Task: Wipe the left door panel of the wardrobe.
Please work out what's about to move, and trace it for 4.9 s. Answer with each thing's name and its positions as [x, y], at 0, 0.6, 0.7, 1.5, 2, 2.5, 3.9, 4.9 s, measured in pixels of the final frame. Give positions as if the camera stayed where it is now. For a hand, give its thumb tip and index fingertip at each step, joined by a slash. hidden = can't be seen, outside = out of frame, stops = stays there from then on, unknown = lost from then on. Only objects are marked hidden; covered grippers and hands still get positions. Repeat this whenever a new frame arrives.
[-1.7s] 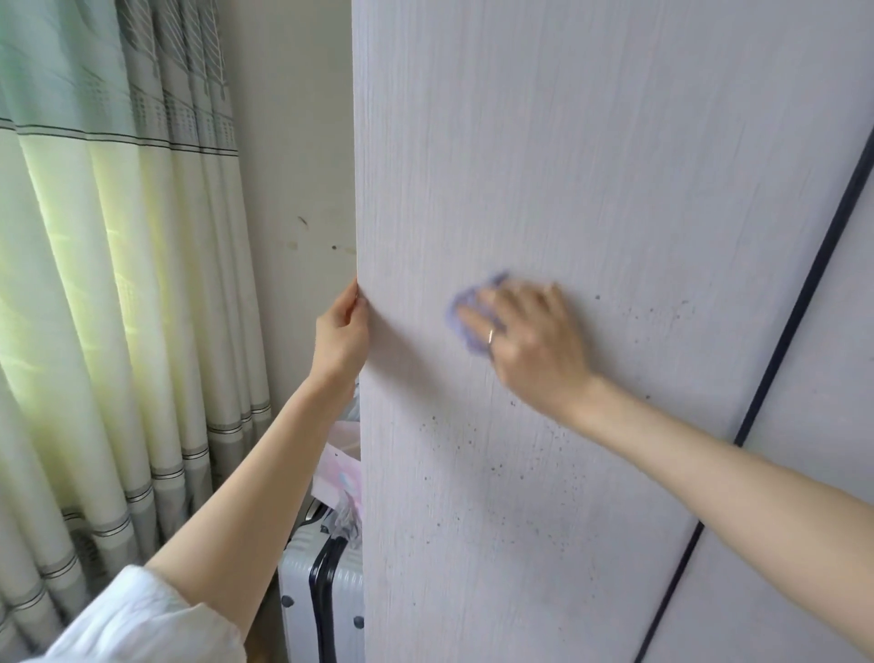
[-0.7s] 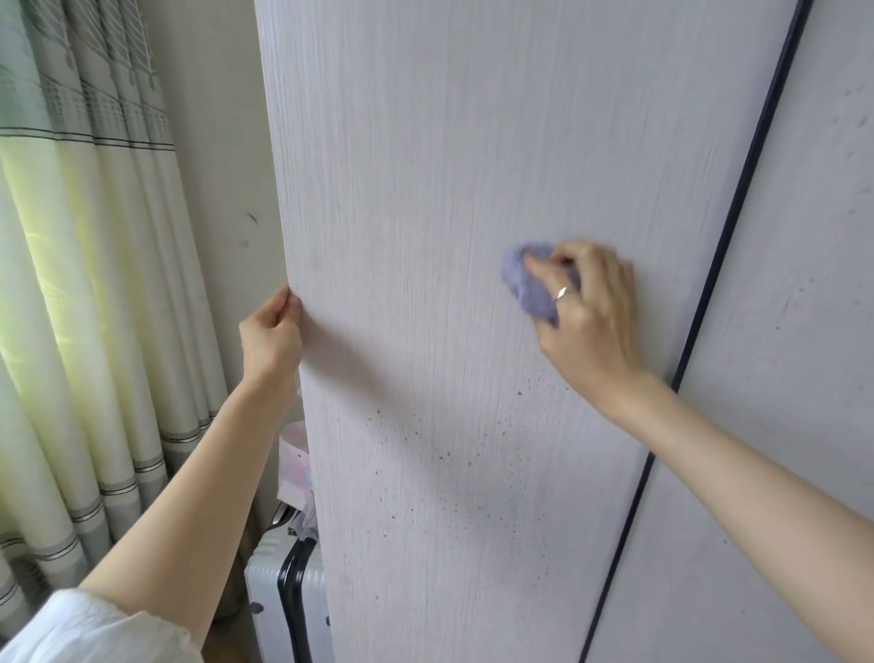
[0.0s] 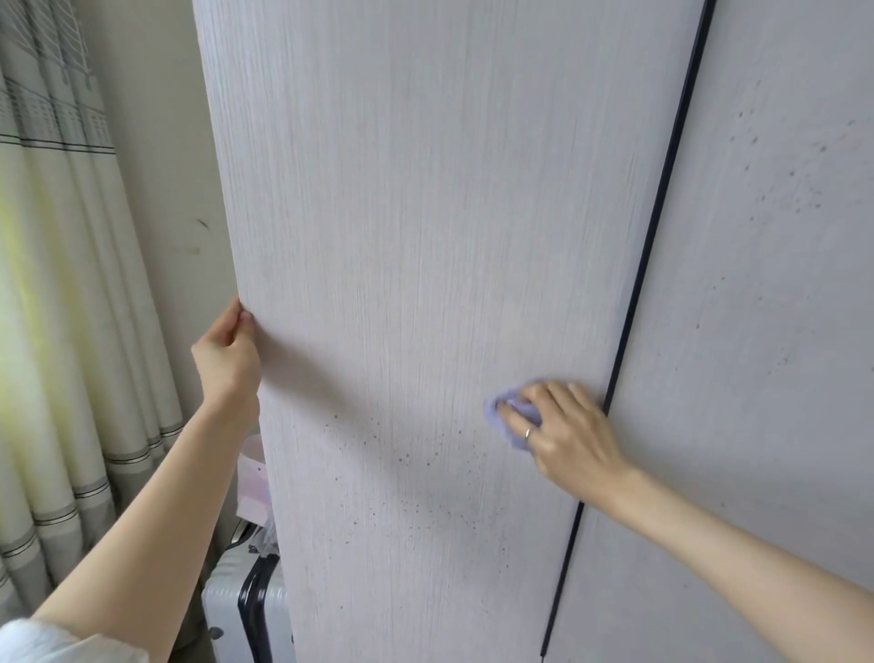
purple cleaning cloth: [515, 416] [561, 404] [543, 459] [536, 380] [478, 411] [421, 430] [275, 361] [296, 465]
left hand: [246, 316]/[245, 288] [252, 325]/[249, 300] [253, 339]/[253, 311] [266, 427]/[250, 371] [280, 403]/[255, 371] [264, 384]/[261, 380] [254, 413]/[276, 395] [240, 439]/[267, 423]
right hand: [535, 402]/[511, 393] [576, 408]/[567, 397] [567, 464]/[556, 456] [544, 393]/[526, 360] [498, 415]/[464, 389] [437, 424]/[408, 409] [293, 354]/[275, 340] [316, 458]/[302, 446]

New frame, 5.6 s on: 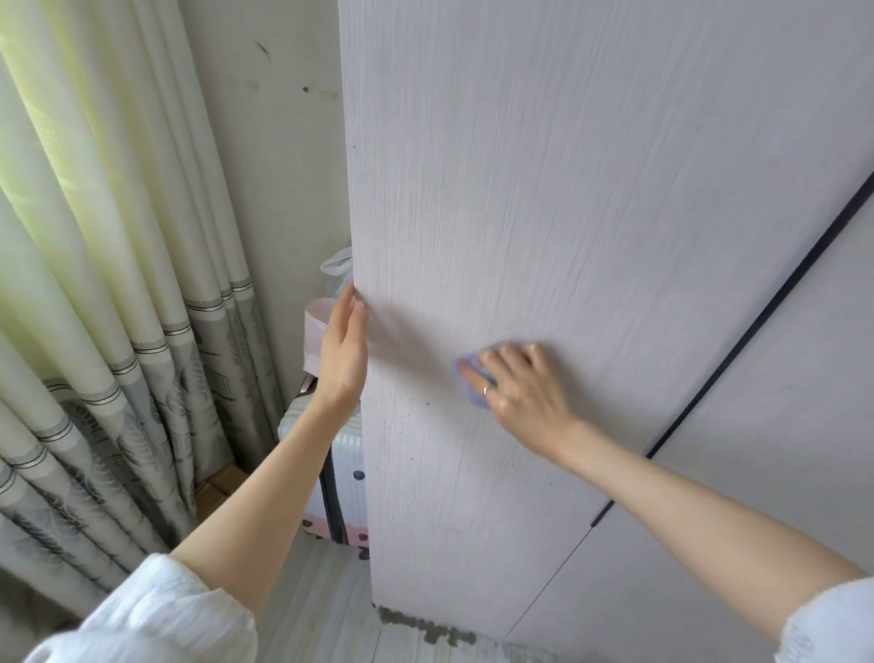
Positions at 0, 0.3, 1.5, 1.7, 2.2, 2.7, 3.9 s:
purple cleaning cloth: [475, 377] [532, 347] [656, 386] [620, 436] [592, 463] [585, 436] [488, 388]
left hand: [361, 302]/[358, 276] [372, 306]/[359, 275] [388, 308]/[346, 287] [370, 326]/[349, 296] [356, 374]/[359, 325] [364, 384]/[355, 353] [361, 405]/[361, 373]
right hand: [484, 368]/[471, 362] [552, 344]/[525, 327] [685, 411]/[673, 391] [659, 458]/[637, 444] [625, 466]/[595, 458] [596, 456]/[586, 429] [500, 404]/[492, 384]

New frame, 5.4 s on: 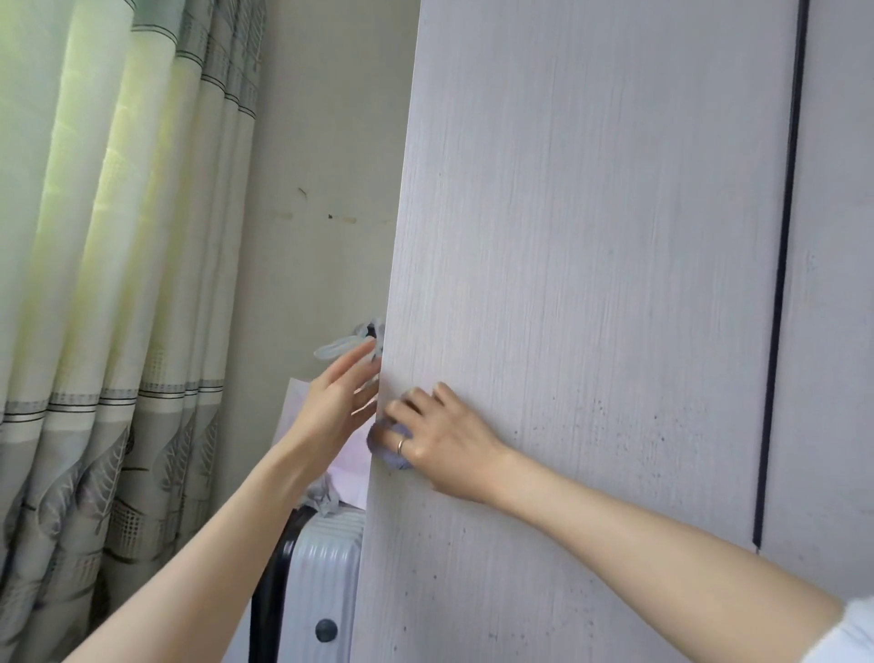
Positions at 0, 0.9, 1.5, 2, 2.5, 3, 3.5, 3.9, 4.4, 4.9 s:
purple cleaning cloth: [395, 446] [465, 443] [533, 434] [611, 440] [692, 461] [706, 533] [689, 659] [641, 641] [595, 647] [552, 595]
left hand: [373, 366]/[381, 344] [381, 378]/[390, 346] [376, 382]/[397, 372] [382, 393]/[384, 355] [379, 398]/[385, 364] [377, 426]/[387, 385] [373, 447]/[381, 408] [373, 461]/[383, 418] [369, 474]/[385, 426] [365, 474]/[383, 428]
right hand: [418, 455]/[395, 443] [497, 457]/[468, 428] [577, 452]/[545, 420] [634, 441]/[616, 419] [708, 464]/[693, 445] [733, 543]/[712, 528] outside/[695, 649] [665, 639]/[634, 610] [619, 637]/[581, 614] [581, 567]/[541, 564]

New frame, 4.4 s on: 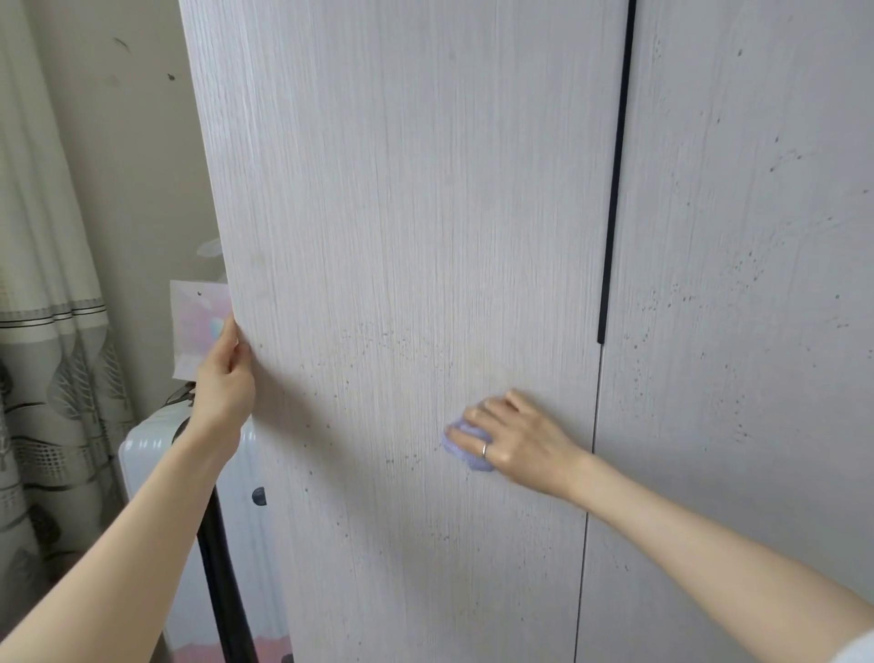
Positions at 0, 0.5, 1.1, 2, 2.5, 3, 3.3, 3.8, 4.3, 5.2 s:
purple cleaning cloth: [470, 443] [425, 410] [394, 289] [267, 283] [275, 475] [305, 530] [310, 421] [364, 419] [438, 421] [557, 398]
left hand: [241, 345]/[247, 296] [238, 347]/[247, 298] [242, 346]/[248, 305] [247, 361]/[262, 318] [220, 383]/[252, 378] [237, 398]/[264, 385] [254, 417]/[268, 392] [254, 428]/[264, 403] [254, 430]/[259, 409] [253, 440]/[264, 428]
right hand: [490, 432]/[458, 421] [445, 381]/[419, 390] [422, 298]/[396, 273] [296, 283]/[274, 269] [282, 453]/[280, 456] [317, 508]/[319, 514] [333, 419]/[307, 401] [384, 418]/[355, 400] [455, 429]/[427, 407] [577, 404]/[560, 383]

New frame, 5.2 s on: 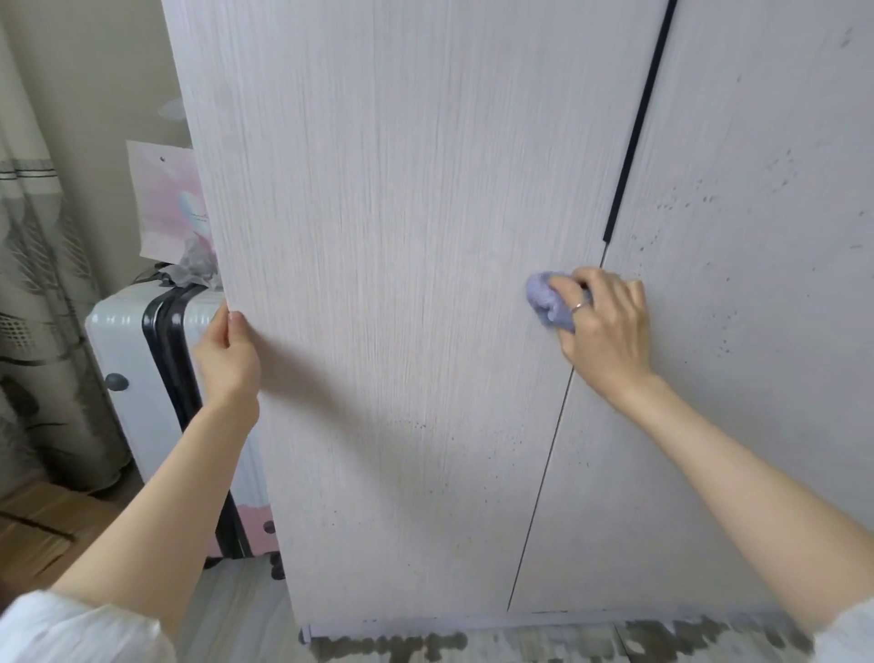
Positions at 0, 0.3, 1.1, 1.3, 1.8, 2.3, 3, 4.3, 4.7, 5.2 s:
purple cleaning cloth: [553, 299] [533, 430] [529, 431] [515, 399] [509, 389] [462, 409] [387, 479] [290, 404] [265, 393] [286, 501]
left hand: [230, 317]/[242, 307] [234, 318]/[239, 294] [242, 394]/[232, 377] [249, 398]/[235, 381] [260, 397]/[233, 384] [256, 412]/[236, 386] [280, 432]/[246, 391] [231, 424]/[251, 398] [203, 424]/[246, 401] [209, 456]/[247, 439]
right hand: [573, 306]/[559, 283] [569, 449]/[541, 429] [545, 458]/[532, 422] [524, 418]/[516, 387] [517, 397]/[503, 368] [468, 417]/[456, 392] [396, 464]/[379, 458] [310, 402]/[286, 383] [296, 392]/[270, 374] [297, 484]/[292, 483]

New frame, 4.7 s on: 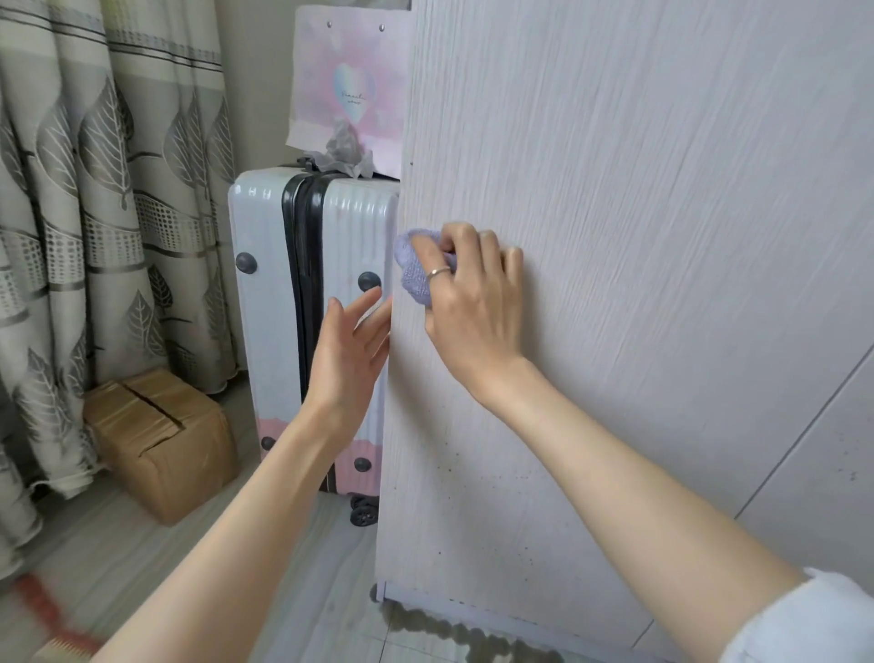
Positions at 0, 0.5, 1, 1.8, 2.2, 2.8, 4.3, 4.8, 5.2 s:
purple cleaning cloth: [422, 264] [409, 421] [442, 401] [398, 506] [466, 531] [537, 477] [689, 506] [673, 576] [638, 598]
left hand: [337, 297]/[385, 286] [335, 342]/[377, 334] [365, 370]/[388, 348] [361, 406]/[392, 386] [384, 413]/[382, 383] [394, 421]/[380, 389] [464, 449]/[379, 400] [462, 449]/[380, 405] [456, 450]/[373, 421]
right hand: [462, 267]/[431, 241] [429, 400]/[416, 403] [467, 400]/[440, 382] [405, 495]/[407, 494] [478, 498]/[469, 501] [564, 463]/[532, 447] [719, 534]/[693, 489] [691, 617]/[677, 570] [649, 615]/[656, 602]

